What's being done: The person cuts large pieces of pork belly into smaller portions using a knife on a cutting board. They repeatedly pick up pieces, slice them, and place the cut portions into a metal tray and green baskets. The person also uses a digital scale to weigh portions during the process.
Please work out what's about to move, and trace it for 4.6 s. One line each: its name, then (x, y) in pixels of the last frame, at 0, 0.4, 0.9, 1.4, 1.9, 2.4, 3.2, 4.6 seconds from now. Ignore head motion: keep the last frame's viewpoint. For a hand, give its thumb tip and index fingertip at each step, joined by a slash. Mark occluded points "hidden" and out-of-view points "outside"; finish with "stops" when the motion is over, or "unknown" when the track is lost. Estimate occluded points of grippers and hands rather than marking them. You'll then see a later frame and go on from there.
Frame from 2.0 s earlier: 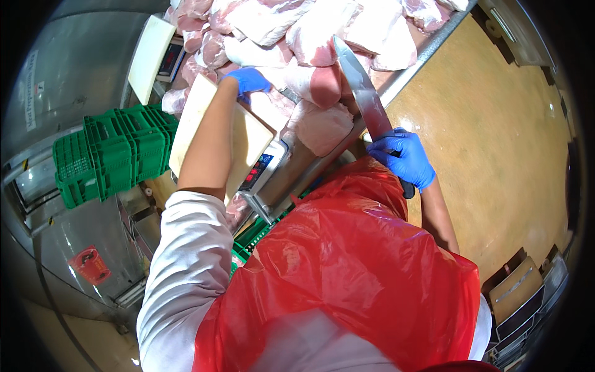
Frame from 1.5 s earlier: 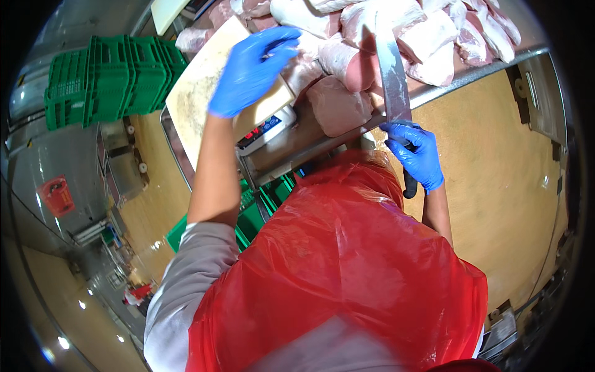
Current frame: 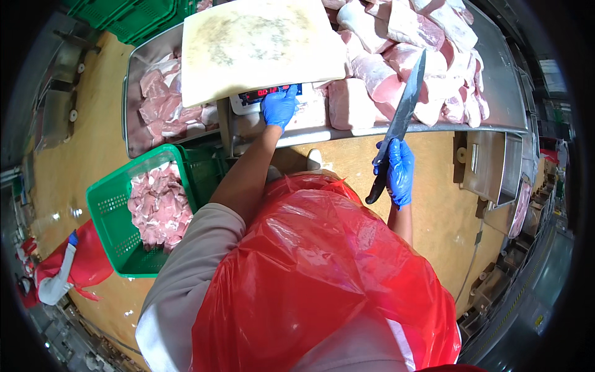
large butcher knife with black handle: (404, 112) (399, 112) (424, 80) (338, 44) (305, 187) (287, 314) (364, 206) (338, 168)
honing steel rod: (226, 132) (226, 132) (229, 132) (248, 169) (276, 237) (274, 343) (363, 297) (360, 309)
left hand: (295, 86)/(296, 101) (296, 83)/(301, 99) (238, 152)/(219, 150) (273, 207)/(272, 215) (286, 277)/(287, 279) (275, 356)/(278, 357) (336, 344)/(339, 346) (386, 295)/(384, 305)
right hand: (395, 139)/(381, 145) (390, 142)/(377, 148) (414, 102)/(409, 91) (345, 90)/(341, 90) (332, 189)/(332, 184) (274, 313)/(274, 306) (379, 217)/(381, 214) (358, 182)/(345, 169)

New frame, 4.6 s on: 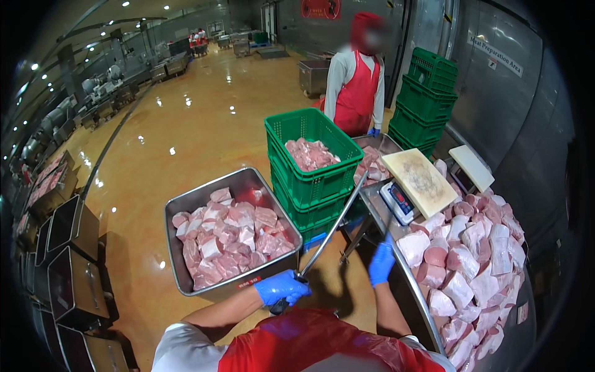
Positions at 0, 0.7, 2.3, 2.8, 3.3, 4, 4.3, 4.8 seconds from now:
large butcher knife with black handle: (389, 226) (390, 213) (416, 194) (440, 202) (260, 253) (417, 228) (340, 257) (334, 283)
honing steel rod: (330, 232) (331, 247) (319, 224) (342, 220) (332, 222) (317, 236) (334, 237) (342, 215)
left hand: (310, 290)/(299, 292) (314, 296)/(304, 298) (265, 243)/(263, 243) (271, 235)/(267, 236) (303, 284)/(302, 278) (278, 272)/(275, 272) (283, 247)/(278, 248) (289, 226)/(284, 228)
right hand: (384, 245)/(386, 237) (383, 229)/(390, 218) (370, 219)/(365, 225) (378, 223)/(373, 228) (314, 279)/(304, 263) (399, 258)/(403, 250) (355, 270)/(357, 268) (355, 286)/(357, 287)

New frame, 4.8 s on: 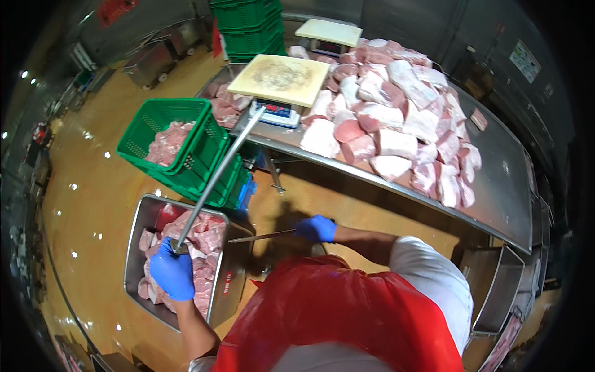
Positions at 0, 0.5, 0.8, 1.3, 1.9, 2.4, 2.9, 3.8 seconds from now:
large butcher knife with black handle: (271, 234) (277, 231) (188, 263) (242, 273) (282, 106) (272, 89) (248, 87) (267, 213)
honing steel rod: (212, 184) (184, 193) (224, 195) (237, 191) (223, 206) (204, 216) (189, 198) (150, 210)
left hand: (179, 238)/(177, 244) (183, 258)/(180, 261) (246, 266)/(242, 265) (253, 260)/(250, 269) (251, 266)/(248, 280) (222, 272)/(221, 278) (172, 258)/(170, 263) (172, 265)/(174, 270)
right hand: (291, 221)/(294, 220) (298, 223)/(297, 221) (246, 249)/(242, 247) (257, 213)/(254, 208) (280, 146)/(277, 135) (281, 122)/(278, 120) (232, 133)/(232, 142) (280, 210)/(285, 207)

